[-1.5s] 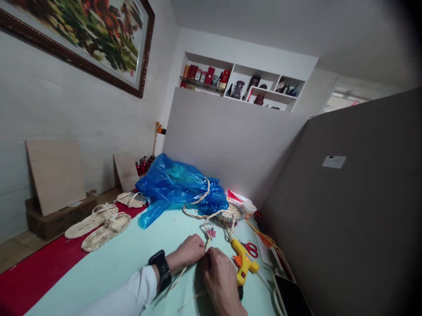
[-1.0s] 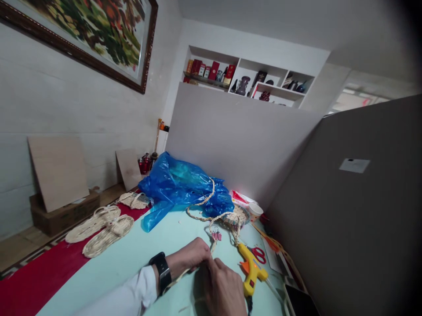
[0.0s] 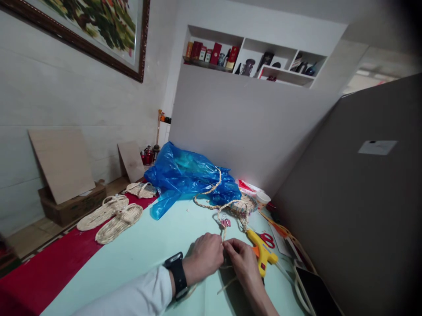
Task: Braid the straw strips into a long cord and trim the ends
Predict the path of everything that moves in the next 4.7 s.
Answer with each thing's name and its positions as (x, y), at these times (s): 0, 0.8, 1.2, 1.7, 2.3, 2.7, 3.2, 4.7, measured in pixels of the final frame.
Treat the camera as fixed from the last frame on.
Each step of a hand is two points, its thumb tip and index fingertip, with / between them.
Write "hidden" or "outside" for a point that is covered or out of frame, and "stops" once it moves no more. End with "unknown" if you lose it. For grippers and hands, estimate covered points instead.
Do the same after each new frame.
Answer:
right hand: (224, 241)/(223, 253) (224, 240)/(225, 256) (223, 241)/(220, 252) (225, 243)/(219, 252) (227, 251)/(223, 254) (214, 267)/(209, 257) (226, 242)/(220, 249) (220, 243)/(218, 253)

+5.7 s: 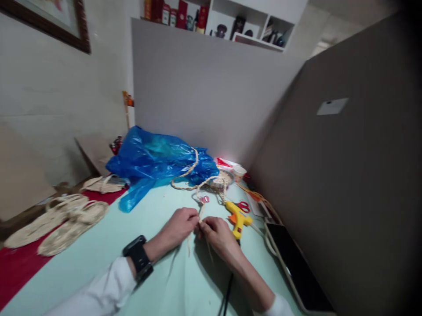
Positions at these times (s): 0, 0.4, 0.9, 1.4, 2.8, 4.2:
left hand: (207, 218)/(199, 227) (205, 223)/(198, 228) (206, 225)/(195, 229) (208, 226)/(199, 229) (205, 237)/(200, 248) (207, 222)/(200, 228)
right hand: (204, 225)/(199, 238) (207, 229)/(203, 234) (193, 246)/(191, 241) (208, 221)/(203, 218) (205, 223)/(199, 225) (206, 227)/(200, 234)

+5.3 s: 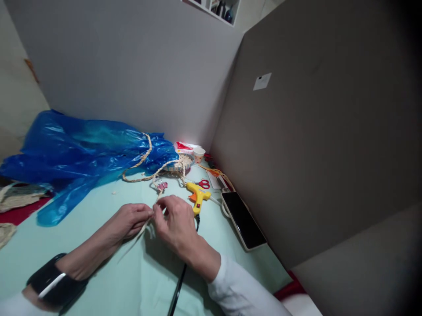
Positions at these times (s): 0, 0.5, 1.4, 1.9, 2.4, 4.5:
left hand: (158, 213)/(146, 220) (161, 214)/(152, 220) (164, 223)/(156, 237) (158, 225)/(157, 236) (154, 205)/(152, 214) unknown
right hand: (153, 211)/(154, 211) (155, 212)/(155, 216) (158, 212)/(152, 213) (157, 211)/(151, 215) (156, 212)/(149, 216) (157, 220)/(150, 219)

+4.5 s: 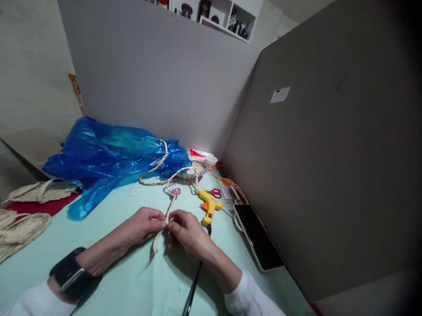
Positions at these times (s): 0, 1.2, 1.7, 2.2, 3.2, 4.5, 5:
right hand: (170, 225)/(164, 224) (165, 220)/(166, 227) (168, 218)/(166, 225) (173, 224)/(165, 227) (167, 219)/(166, 221) (168, 220)/(163, 230) (168, 220)/(165, 233)

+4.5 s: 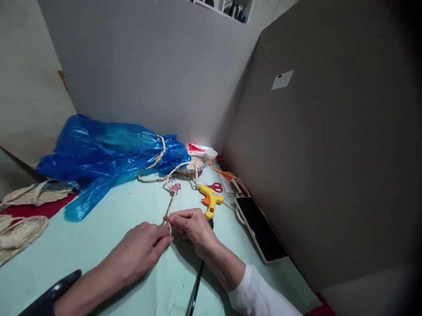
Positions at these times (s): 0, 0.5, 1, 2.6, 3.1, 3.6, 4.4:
braided straw cord: (170, 205) (170, 203) (168, 207) (173, 201) (174, 201) (172, 202) (158, 192)
left hand: (172, 237)/(157, 252) (176, 216)/(170, 223) (167, 227)/(163, 229) unknown
right hand: (168, 217)/(164, 227) (168, 217)/(165, 230) (168, 229)/(167, 236) (169, 219)/(166, 216) (169, 217)/(167, 216) (171, 213)/(166, 213) (170, 186)/(173, 179)

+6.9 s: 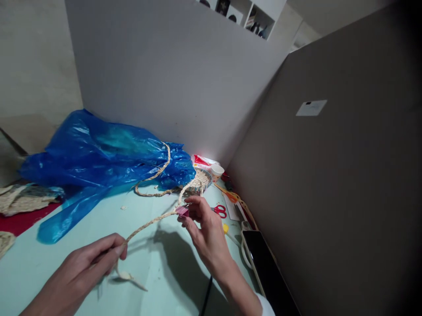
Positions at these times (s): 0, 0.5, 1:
right hand: (183, 217)/(183, 204) (183, 218)/(184, 207) (183, 215)/(189, 216)

